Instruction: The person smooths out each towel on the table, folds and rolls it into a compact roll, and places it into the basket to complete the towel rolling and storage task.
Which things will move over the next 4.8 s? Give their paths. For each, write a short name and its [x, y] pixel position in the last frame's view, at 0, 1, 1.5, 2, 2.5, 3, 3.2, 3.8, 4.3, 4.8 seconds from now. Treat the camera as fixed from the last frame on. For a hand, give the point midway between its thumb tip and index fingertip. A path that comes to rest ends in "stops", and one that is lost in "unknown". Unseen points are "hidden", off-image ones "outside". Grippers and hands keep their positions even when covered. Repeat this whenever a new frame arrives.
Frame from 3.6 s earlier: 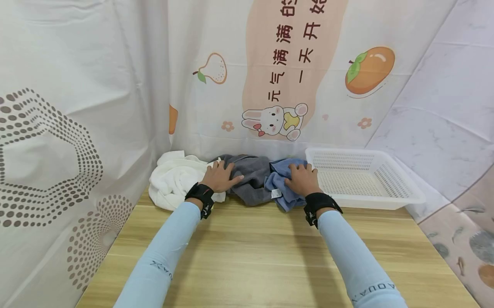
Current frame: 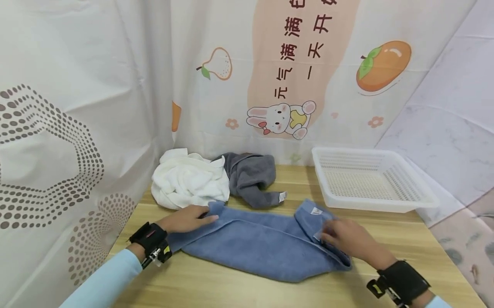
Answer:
blue towel: [262, 244] [282, 248] [280, 243] [278, 256] [262, 259] [263, 263] [262, 264] [261, 255] [253, 257] [258, 257]
left hand: [213, 221] [198, 240] [224, 236] [200, 257] [209, 221] [188, 218] [187, 211] [170, 211] [165, 217] [164, 216]
right hand: [326, 244] [358, 253] [341, 256] [354, 283] [332, 226] [360, 239] [373, 234] [387, 218] [352, 250] [371, 270]

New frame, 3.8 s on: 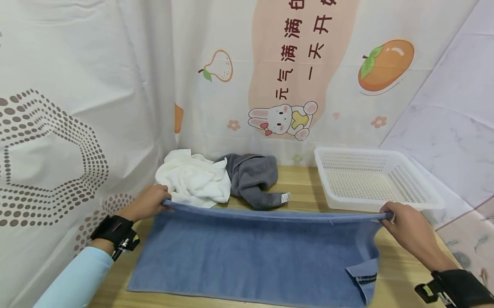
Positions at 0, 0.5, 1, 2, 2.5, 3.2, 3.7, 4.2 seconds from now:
blue towel: [261, 255] [253, 257] [258, 257] [263, 265] [258, 264] [262, 258] [285, 265] [284, 259]
left hand: [172, 211] [168, 217] [167, 216] [149, 255] [167, 236] [178, 214] [244, 213] [234, 217]
right hand: [390, 220] [353, 251] [373, 272] unknown

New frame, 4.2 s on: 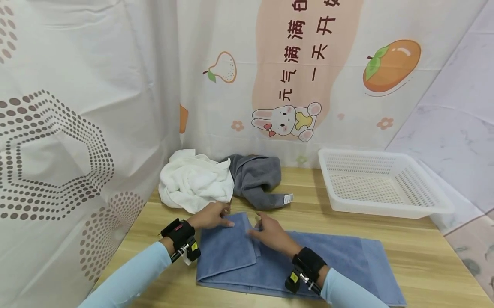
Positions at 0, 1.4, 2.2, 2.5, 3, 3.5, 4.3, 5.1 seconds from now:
blue towel: [289, 262] [299, 252] [285, 249] [285, 249] [282, 247] [282, 244] [287, 243] [290, 245]
left hand: [237, 219] [241, 243] [243, 225] [249, 230] [248, 235] [232, 234] [255, 278] [280, 295]
right hand: [256, 223] [349, 219] [341, 235] [334, 241] [277, 249] [224, 270] [288, 273] [293, 214]

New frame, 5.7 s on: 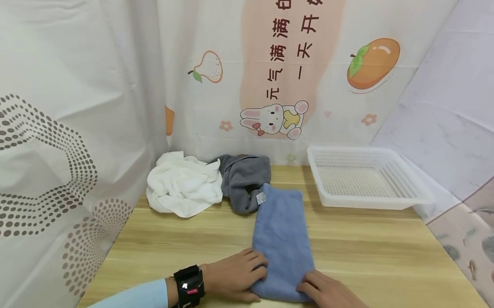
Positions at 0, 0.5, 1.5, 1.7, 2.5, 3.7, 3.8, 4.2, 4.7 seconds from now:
blue towel: [282, 243] [282, 243] [282, 238] [282, 238] [282, 232] [276, 232] stops
left hand: [268, 294] [266, 291] [265, 280] [265, 278] [266, 253] [265, 264] [264, 264] [260, 252] [265, 243]
right hand: [302, 305] [311, 291] [308, 285] [309, 279] [310, 261] [299, 263] [300, 261] [302, 252] [305, 247]

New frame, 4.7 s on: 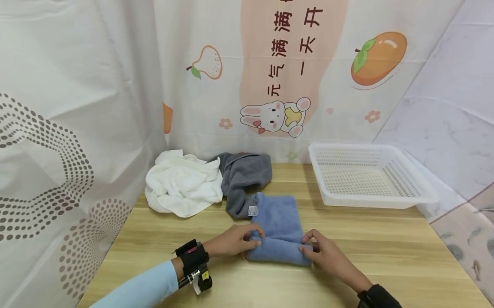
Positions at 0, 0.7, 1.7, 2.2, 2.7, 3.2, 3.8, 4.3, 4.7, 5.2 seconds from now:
blue towel: [278, 234] [278, 234] [277, 237] [277, 238] [276, 237] [285, 246] [283, 247] [284, 246] [283, 244] [282, 242]
left hand: [266, 244] [265, 259] [258, 248] [262, 246] [263, 245] [271, 254] [271, 248] [272, 247] [269, 253] [267, 243]
right hand: [306, 248] [303, 263] [303, 249] [304, 256] [303, 259] [310, 261] [310, 254] [306, 260] [305, 257] [309, 242]

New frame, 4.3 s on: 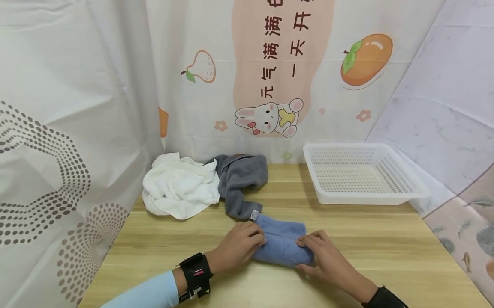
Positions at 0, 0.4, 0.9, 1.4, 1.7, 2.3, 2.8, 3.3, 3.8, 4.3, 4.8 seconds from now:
left hand: [268, 246] [265, 252] [264, 242] [263, 239] [268, 233] [268, 241] [269, 245] [265, 244] [265, 238] [274, 240] [268, 240]
right hand: [302, 257] [301, 254] [304, 240] [297, 238] [296, 245] [296, 245] [298, 246] [286, 245] [291, 242] [288, 240] [286, 241]

